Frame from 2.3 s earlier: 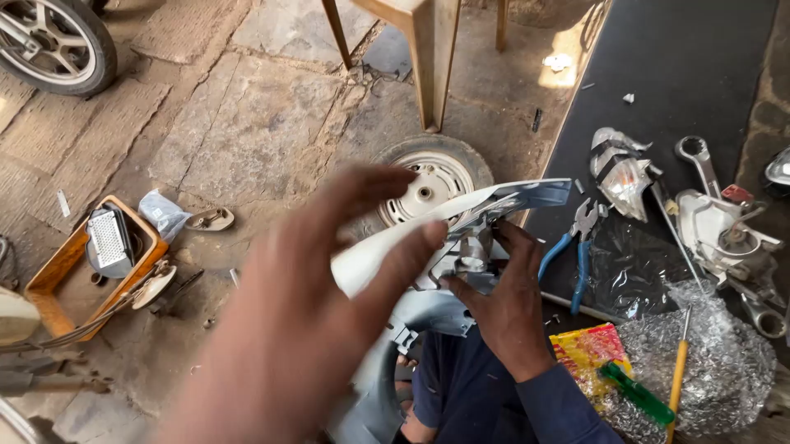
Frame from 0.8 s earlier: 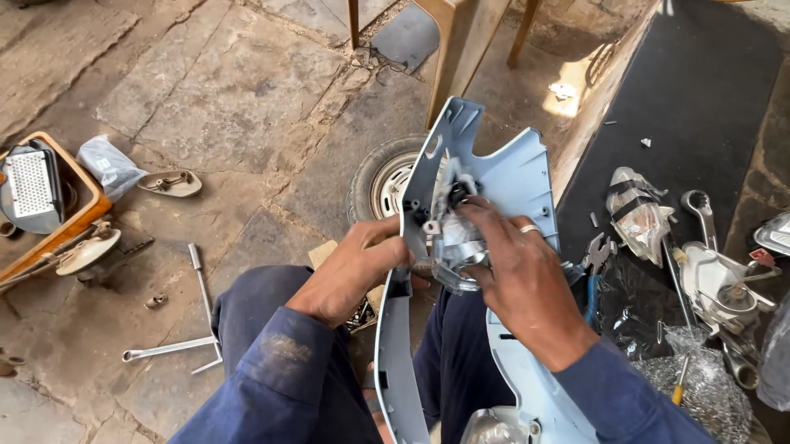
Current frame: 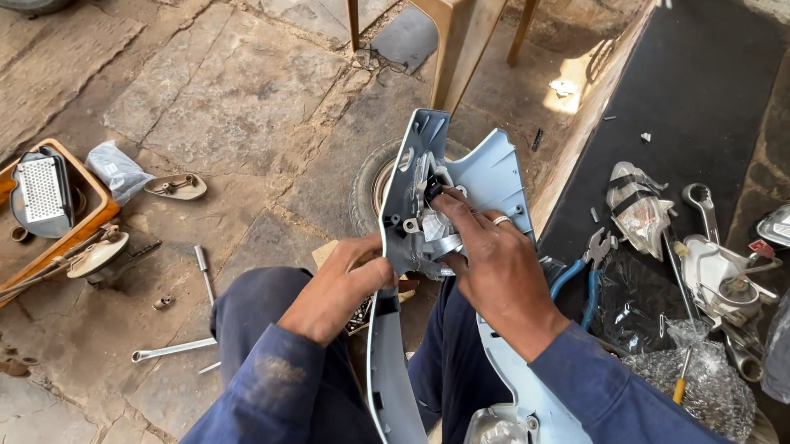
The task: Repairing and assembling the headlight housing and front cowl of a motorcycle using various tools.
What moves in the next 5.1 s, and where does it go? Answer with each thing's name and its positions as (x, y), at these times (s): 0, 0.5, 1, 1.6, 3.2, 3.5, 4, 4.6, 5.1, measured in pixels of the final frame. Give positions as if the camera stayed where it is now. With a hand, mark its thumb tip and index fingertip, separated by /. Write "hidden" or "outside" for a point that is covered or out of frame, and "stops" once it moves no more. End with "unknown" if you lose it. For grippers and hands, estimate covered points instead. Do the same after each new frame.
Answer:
light blue plastic front cowl: (475, 302) (414, 293) (471, 306) (477, 319) (474, 313) (507, 346) (505, 351) stops
chrome indicator lamp housing: (432, 220) (407, 218) (440, 230) (450, 244) (353, 307) (365, 346) stops
left hand: (388, 273)/(402, 276) (367, 315)/(398, 271) (416, 352)/(397, 221) (427, 355)/(405, 225) (307, 328)/(295, 314) (344, 373)/(315, 360) (345, 375)/(316, 355) (319, 394)/(302, 362) (328, 349)/(328, 308)
right hand: (447, 263)/(440, 201) (432, 265)/(408, 218) (453, 255)/(450, 146) (482, 259)/(454, 171) (442, 285)/(427, 281) (422, 291)/(406, 274) (425, 288)/(415, 264) (420, 297)/(405, 261) (413, 294)/(404, 264)

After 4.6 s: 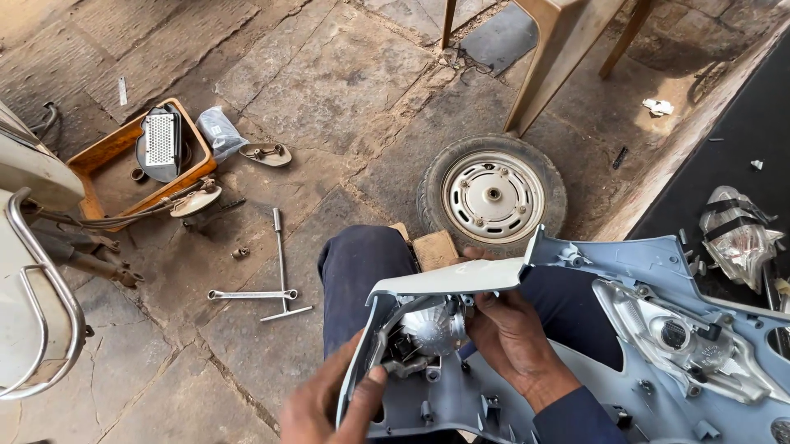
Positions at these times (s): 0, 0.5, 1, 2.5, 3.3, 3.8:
light blue plastic front cowl: (562, 358) (558, 358) (549, 356) (542, 358) (569, 363) (573, 367)
chrome indicator lamp housing: (426, 329) (426, 328) (424, 332) (411, 320) stops
left hand: (372, 363)/(357, 333) (391, 320)/(394, 283) (393, 354)/(395, 289) (384, 327)/(386, 299) (393, 323)/(397, 279) (393, 320)/(397, 285)
right hand: (480, 289)/(467, 254) (472, 286)/(465, 257) (477, 283)/(467, 253) (422, 326)/(453, 289) (467, 307)/(459, 286) (472, 293)/(458, 275)

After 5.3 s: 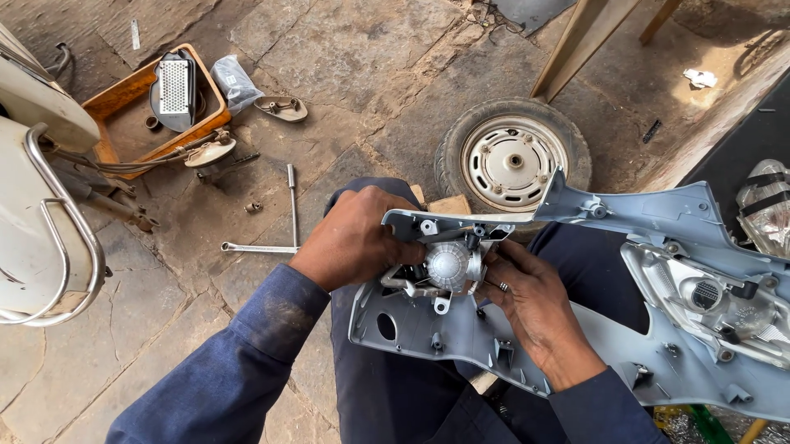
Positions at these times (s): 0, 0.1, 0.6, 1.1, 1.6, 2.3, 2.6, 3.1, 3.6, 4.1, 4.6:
light blue plastic front cowl: (580, 321) (581, 319) (590, 315) (626, 303) (654, 250) (695, 245) (715, 244) (626, 221) (592, 213) (598, 219) (584, 218)
chrome indicator lamp housing: (447, 265) (447, 264) (442, 260) (467, 315) (538, 326) (561, 339) (556, 336) (517, 313) (505, 301) (503, 296) (497, 292)
left hand: (421, 257)/(416, 233) (420, 257)/(418, 232) (416, 250)/(414, 227) (432, 315)/(427, 290) (502, 344)/(488, 304) (446, 333)/(443, 305) (535, 205)/(558, 231) (506, 256)/(489, 243) (476, 248)/(488, 248) (469, 260)/(482, 246) (467, 248)/(485, 251)

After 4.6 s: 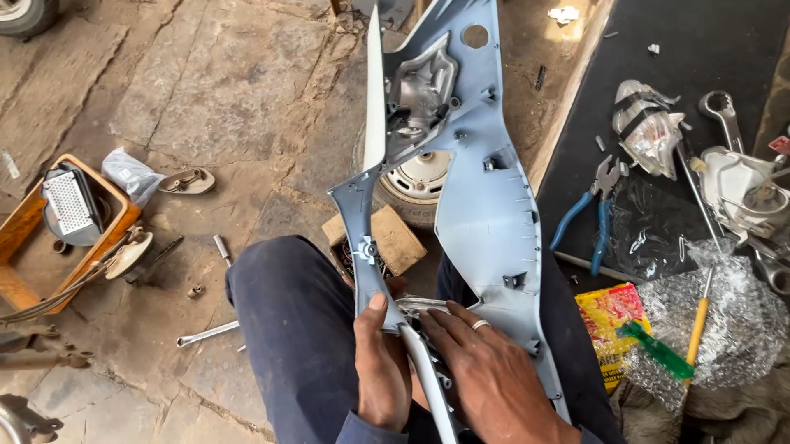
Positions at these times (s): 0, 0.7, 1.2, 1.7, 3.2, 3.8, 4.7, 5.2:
light blue plastic front cowl: (475, 228) (479, 227) (441, 220) (339, 313) (358, 269) (334, 285) (331, 310) (329, 316)
chrome indicator lamp housing: (422, 327) (430, 332) (516, 347) (493, 294) (492, 268) (494, 266) (474, 270) (471, 273)
right hand: (452, 355)/(431, 309) (450, 384)/(442, 312) (544, 327)/(573, 269) (508, 249)/(484, 207) (608, 299)/(604, 282) (633, 281)/(636, 272) (485, 329)/(462, 299) (480, 332)/(471, 306)

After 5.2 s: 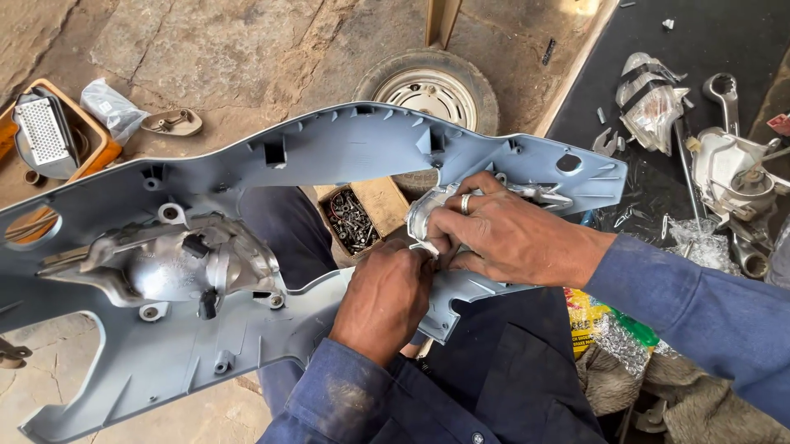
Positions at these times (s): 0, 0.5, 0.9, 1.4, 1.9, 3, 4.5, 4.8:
light blue plastic front cowl: (302, 247) (307, 246) (308, 241) (309, 241) (305, 244) (311, 248) (314, 265) (331, 253)
chrome indicator lamp housing: (451, 216) (440, 217) (439, 214) (440, 214) (445, 214) (442, 212) (453, 212) (478, 203)
left hand: (424, 268)/(423, 273) (418, 275)/(426, 274) (421, 269)/(427, 270) (430, 264)/(428, 271) (430, 265)/(425, 272) (430, 264)/(423, 272) (427, 276)/(426, 267) (438, 253)/(438, 244)
right hand: (453, 273)/(447, 246) (450, 273)/(443, 240) (453, 266)/(431, 227) (449, 277)/(449, 265) (455, 270)/(465, 267) (453, 279)/(449, 262) (710, 319)/(715, 336) outside

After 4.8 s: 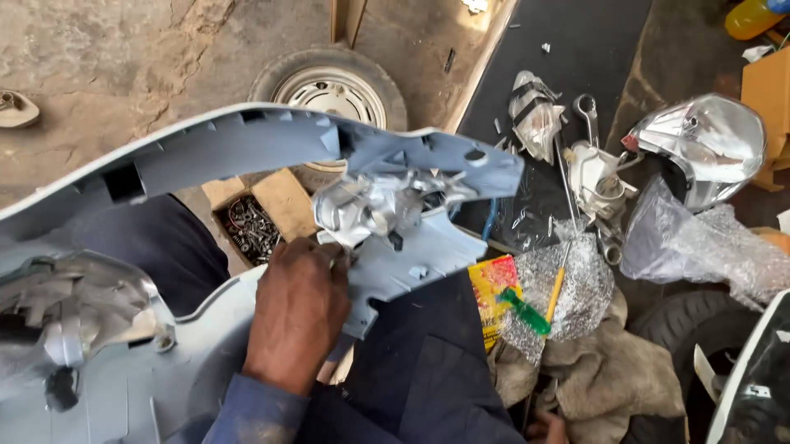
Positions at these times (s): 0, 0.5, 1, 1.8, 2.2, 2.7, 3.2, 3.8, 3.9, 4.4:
light blue plastic front cowl: (210, 271) (209, 275) (189, 267) (192, 307) (169, 296) (195, 305) (193, 289) (204, 288) stops
chrome indicator lamp housing: (377, 206) (370, 200) (366, 198) (341, 207) (313, 189) stops
yellow-handled screwdriver: (555, 292) (555, 292) (546, 287) (483, 318) hidden hidden (334, 204) hidden hidden hidden
green-handled screwdriver: (525, 311) (525, 311) (525, 311) (517, 311) (485, 231) (299, 252) (317, 267) (321, 273) stops
left hand: (340, 260)/(340, 250) (338, 254)/(337, 248) (334, 253)/(333, 250) (316, 228)/(312, 213) (343, 238)/(367, 210) (263, 236)/(284, 216) (336, 278)/(350, 240) (333, 280)/(347, 249) (329, 271)/(349, 249) (335, 270)/(359, 262)
right hand: (533, 419)/(544, 405) (570, 318)/(574, 313) (557, 296)/(571, 292) (509, 315)/(525, 291) (484, 271)/(489, 234) (512, 242)/(502, 239) (607, 219)/(577, 241) (591, 207)/(558, 225) (596, 223)/(557, 237) (607, 202)/(559, 213)

